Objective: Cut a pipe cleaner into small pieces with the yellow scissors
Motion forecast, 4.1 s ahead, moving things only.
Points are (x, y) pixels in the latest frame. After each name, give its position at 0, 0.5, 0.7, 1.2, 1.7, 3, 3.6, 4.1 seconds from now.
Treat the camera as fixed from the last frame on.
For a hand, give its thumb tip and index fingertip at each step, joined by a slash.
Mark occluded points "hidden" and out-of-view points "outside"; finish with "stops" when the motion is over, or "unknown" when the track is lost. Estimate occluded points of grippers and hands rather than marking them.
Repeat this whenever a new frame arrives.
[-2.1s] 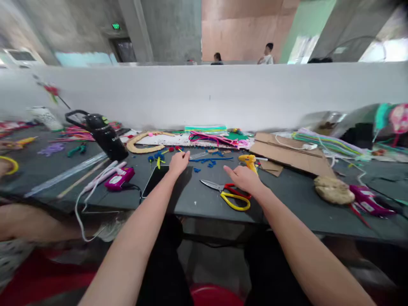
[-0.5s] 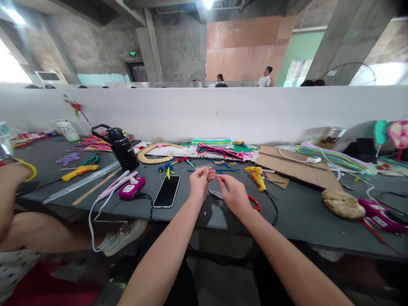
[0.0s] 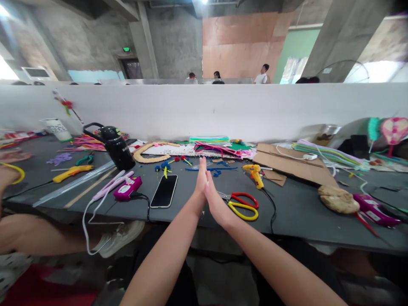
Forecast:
left hand: (206, 162)/(211, 156) (201, 161)/(210, 153) (177, 153)/(193, 146) (209, 171)/(211, 173) (211, 174)/(209, 180) (215, 177)/(214, 178) (227, 183)/(226, 187) (216, 173)/(215, 179)
right hand: (207, 180)/(207, 168) (212, 171)/(212, 158) (190, 205)/(185, 182) (202, 208)/(197, 185) (204, 208)/(201, 185) (221, 184)/(215, 168) (213, 199)/(214, 168) (215, 196)/(213, 170)

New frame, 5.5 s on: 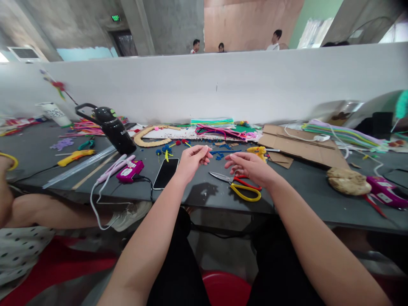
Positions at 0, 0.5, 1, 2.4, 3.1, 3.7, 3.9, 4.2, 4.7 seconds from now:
left hand: (210, 147)/(212, 151) (223, 157)/(224, 161) (233, 165)/(230, 164) (214, 149)/(226, 156) (209, 144)/(233, 163) (207, 143)/(228, 159) stops
right hand: (230, 157)/(226, 160) (227, 162)/(225, 160) (227, 165)/(230, 161) (227, 162)/(224, 150) (234, 151)/(234, 156) (231, 157)/(231, 158) (229, 159)/(234, 162) (232, 156)/(229, 160) (228, 161)/(229, 162)

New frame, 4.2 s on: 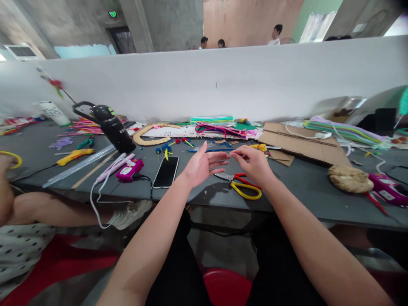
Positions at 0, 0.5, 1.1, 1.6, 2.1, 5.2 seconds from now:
left hand: (207, 141)/(227, 155) (207, 142)/(229, 157) (207, 142)/(226, 155) (204, 142)/(208, 156) (200, 141)/(204, 155) (219, 117)/(218, 120)
right hand: (232, 154)/(230, 158) (228, 159)/(229, 160) (229, 156)/(232, 157) (229, 157)/(229, 156) (226, 166)/(229, 167) unknown

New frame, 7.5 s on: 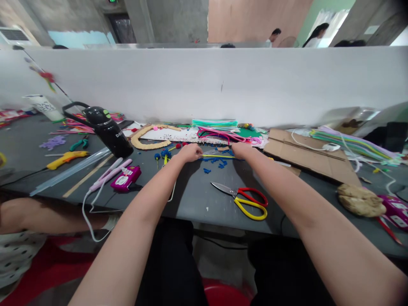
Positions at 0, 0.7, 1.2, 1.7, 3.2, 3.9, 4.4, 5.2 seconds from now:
yellow and red scissors: (241, 197) (241, 197) (241, 197) (241, 197) (239, 194) (234, 193) stops
blue pipe cleaner: (215, 154) (216, 154) (220, 131) (201, 185) (204, 185) (181, 200) (160, 213) (161, 211)
left hand: (201, 156)/(202, 155) (200, 159)/(203, 159) (190, 152)/(194, 149) (177, 190)/(181, 188) (202, 179)/(204, 182) (204, 168)/(205, 169) (206, 168)/(207, 168) (210, 172)/(210, 173)
right hand: (235, 157)/(233, 153) (238, 163)/(234, 156) (231, 157)/(228, 156) (235, 178)/(231, 171) (251, 207)/(251, 197) (227, 199)/(240, 205) (231, 193)/(237, 203) (226, 197)/(237, 208)

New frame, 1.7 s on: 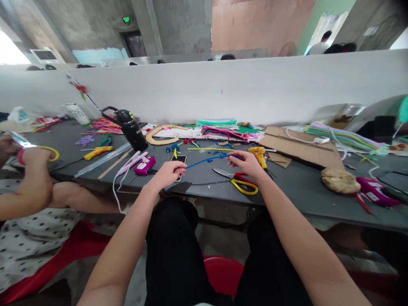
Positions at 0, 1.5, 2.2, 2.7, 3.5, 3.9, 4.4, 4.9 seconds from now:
yellow and red scissors: (237, 179) (236, 178) (230, 174) (231, 170) (230, 172) stops
blue pipe cleaner: (203, 162) (206, 167) (188, 177) (173, 184) stops
left hand: (185, 169)/(188, 170) (205, 165)/(206, 168) (206, 155)/(207, 157) (208, 155)/(209, 156) (211, 158)/(211, 160) stops
right hand: (228, 158)/(227, 155) (245, 186)/(245, 179) (223, 176)/(235, 182) (226, 170)/(232, 180) (222, 173)/(232, 183) stops

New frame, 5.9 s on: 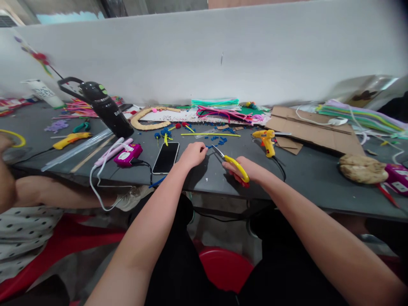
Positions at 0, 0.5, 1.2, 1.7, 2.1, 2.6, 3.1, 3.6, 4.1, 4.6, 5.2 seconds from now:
blue pipe cleaner: (159, 181) (158, 182) (158, 182) (159, 183) (159, 181) (205, 144) (208, 145) (161, 180) (161, 179) (207, 147) (208, 145)

